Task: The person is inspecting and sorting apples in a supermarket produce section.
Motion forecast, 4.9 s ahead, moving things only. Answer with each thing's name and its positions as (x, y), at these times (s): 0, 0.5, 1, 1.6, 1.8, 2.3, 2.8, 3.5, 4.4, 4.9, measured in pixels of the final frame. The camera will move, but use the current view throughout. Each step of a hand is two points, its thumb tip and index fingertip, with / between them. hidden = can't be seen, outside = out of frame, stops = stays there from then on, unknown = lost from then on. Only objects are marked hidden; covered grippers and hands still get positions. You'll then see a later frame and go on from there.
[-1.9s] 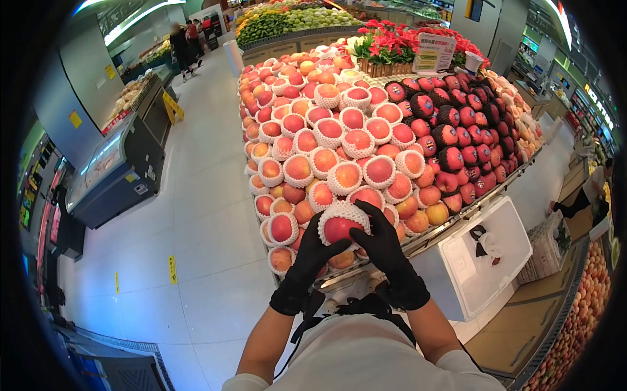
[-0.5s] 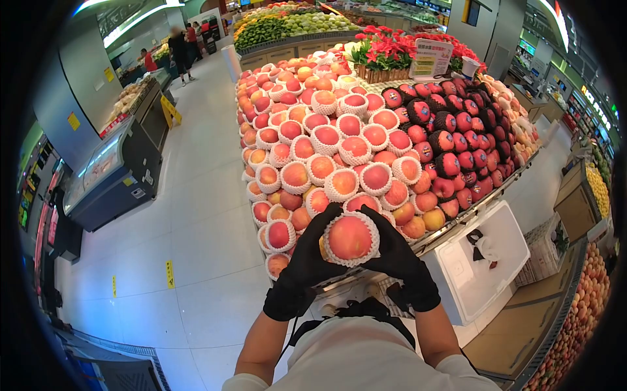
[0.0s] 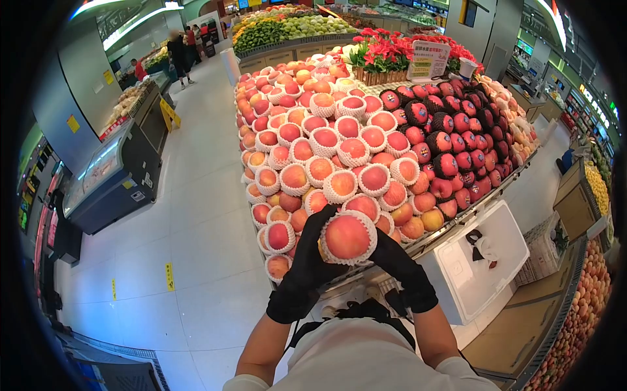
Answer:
red apple in white foam net: (348, 238) (342, 227) (320, 235) (330, 237) (340, 237) (362, 210) (368, 175) (362, 104) (348, 83) (345, 91)
left hand: (358, 261)/(332, 210) (345, 245)/(332, 213) (315, 242)/(319, 223) (322, 243)/(330, 226) (343, 248)/(338, 225) (375, 226)/(357, 196) (380, 193)/(357, 161) (372, 117)/(352, 91) (353, 91)/(342, 73) (350, 99)/(340, 84)
right hand: (356, 256)/(354, 224) (350, 245)/(351, 220) (352, 244)/(351, 222) (354, 255)/(352, 233) (359, 251)/(356, 231) (387, 221)/(378, 214) (409, 207)/(399, 201) (420, 187)/(417, 178) (415, 182)/(411, 176) (417, 182)/(413, 177)

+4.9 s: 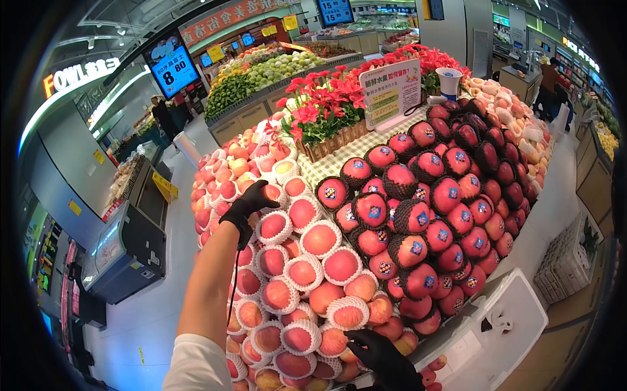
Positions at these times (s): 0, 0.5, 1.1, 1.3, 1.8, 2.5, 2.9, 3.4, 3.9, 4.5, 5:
left hand: (278, 208)/(267, 182) (272, 205)/(259, 183) (236, 234)/(229, 215) (229, 271)/(221, 250) (235, 354)/(225, 336) outside/(223, 378) outside outside outside outside/(396, 389) outside/(408, 382)
right hand: (348, 347)/(347, 336) (345, 349)/(344, 338) (352, 374)/(351, 362) (349, 382)/(350, 367) (337, 383)/(339, 369) outside/(331, 388) outside outside outside outside (456, 368)/(460, 361)

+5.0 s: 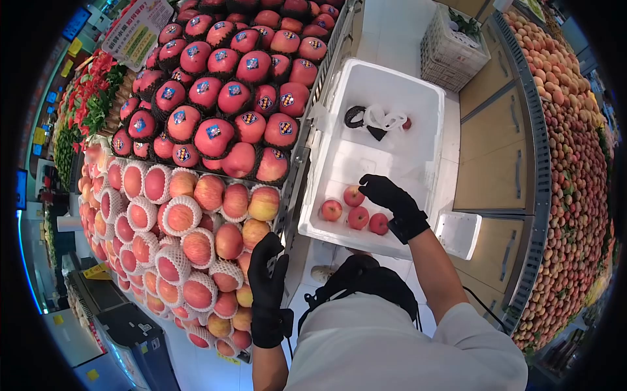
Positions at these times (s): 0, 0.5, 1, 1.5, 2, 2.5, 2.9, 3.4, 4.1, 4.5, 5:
red-yellow apple: (354, 195) (354, 195) (351, 194) (351, 193) (354, 176) (337, 195) (264, 254) (216, 280) (204, 304) (195, 326) (192, 336)
left hand: (286, 258)/(275, 239) (291, 246)/(280, 229) (295, 243)/(285, 226) (299, 244)/(287, 225) (300, 256)/(289, 235) (310, 268)/(287, 236) (295, 273)/(249, 241) (245, 295)/(199, 264) (219, 324)/(189, 287) (224, 348)/(173, 311) (220, 350)/(171, 321)
right hand: (359, 189)/(360, 181) (351, 191)/(357, 184) (348, 203)/(351, 186) (348, 204)/(353, 187) (347, 188)/(358, 164) (326, 213)/(341, 176) (258, 282)/(261, 223) (235, 303)/(220, 248) (223, 312)/(205, 270) (230, 331)/(187, 298) (225, 338)/(186, 319)

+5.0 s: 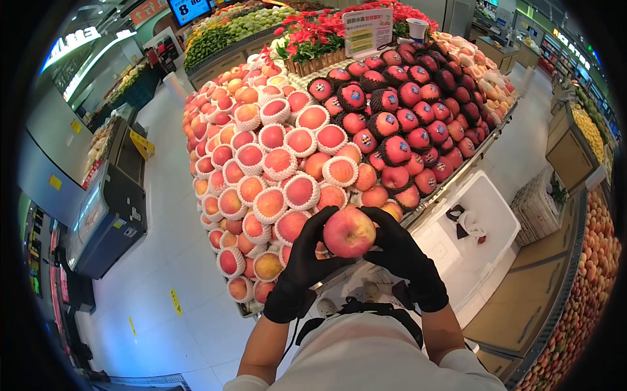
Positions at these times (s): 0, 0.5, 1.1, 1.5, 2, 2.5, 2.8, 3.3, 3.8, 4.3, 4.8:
red-yellow apple: (349, 233) (343, 237) (345, 229) (356, 223) (370, 223) (343, 223) (333, 228) (342, 218) (328, 226) (333, 223) (336, 225)
left hand: (356, 260)/(336, 212) (343, 263)/(332, 217) (324, 230)/(340, 236) (321, 225)/(337, 227) (323, 227)/(331, 225) (339, 231)/(337, 216) (336, 242)/(332, 225) (325, 219)/(328, 212) (329, 231)/(322, 210) (310, 221)/(327, 224) (314, 221)/(332, 225)
right hand: (361, 256)/(359, 219) (365, 250)/(364, 221) (357, 237)/(362, 212) (372, 226)/(363, 207) (366, 246)/(372, 214) (362, 228)/(366, 201) (355, 231)/(347, 213) (355, 224)/(357, 199) (354, 234)/(349, 203) (352, 218)/(348, 211) (351, 221)/(350, 213)

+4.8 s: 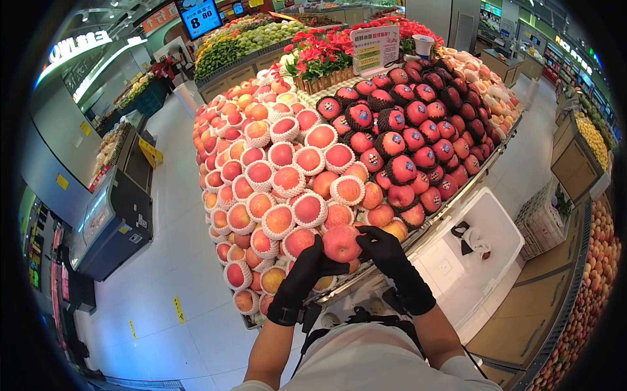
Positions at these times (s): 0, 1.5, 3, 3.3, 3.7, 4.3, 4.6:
red-yellow apple: (342, 243) (356, 253) (387, 253) (388, 249) (390, 251) (400, 252) (390, 257)
left hand: (322, 239)/(338, 243) (371, 275)/(353, 235) (392, 275)/(384, 237) (392, 273)/(384, 233) (396, 272)/(385, 234) (406, 278)/(397, 236) (396, 283)/(387, 242)
right hand: (357, 240)/(356, 232) (366, 256)/(363, 240) (456, 254)/(463, 253) (463, 253)/(474, 250) (465, 245)/(472, 240) (472, 239)/(476, 240) (475, 245)/(479, 246)

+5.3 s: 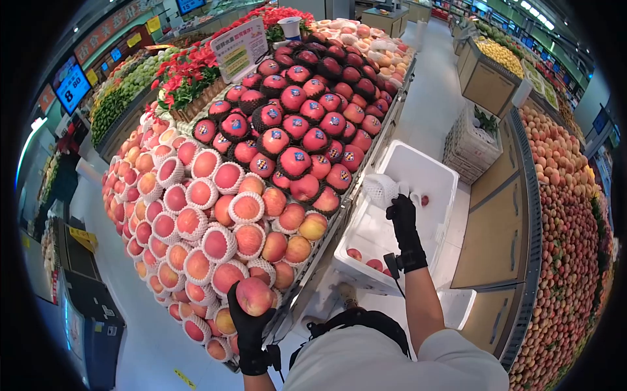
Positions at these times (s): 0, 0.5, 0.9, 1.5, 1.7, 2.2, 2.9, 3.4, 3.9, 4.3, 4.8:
red-yellow apple: (254, 296) (219, 322) (207, 336) (200, 337) (198, 338) (199, 343) (202, 331) (206, 319) (205, 317) (201, 319) (192, 333)
white foam net sleeve: (380, 191) (326, 197) (286, 219) (221, 276) (211, 290) (206, 299) (197, 313) (198, 309) (196, 305) (194, 308) (184, 323)
left hand: (276, 311)/(241, 284) (242, 334)/(209, 311) (228, 346)/(199, 328) (220, 346)/(188, 327) (218, 347)/(185, 328) (218, 355)/(189, 328) (199, 351)/(190, 327) (198, 330)/(198, 318) (200, 328)/(186, 318) (197, 333)/(184, 323) (198, 345)/(187, 320)
right hand: (395, 199)/(392, 199) (336, 218)/(332, 215) (299, 234)/(290, 231) (222, 282)/(224, 264) (209, 289)/(210, 273) (206, 299)/(208, 283) (218, 314)/(214, 299) (210, 321)/(208, 302) (210, 325)/(208, 290) (203, 325)/(205, 295) (193, 351)/(182, 313)

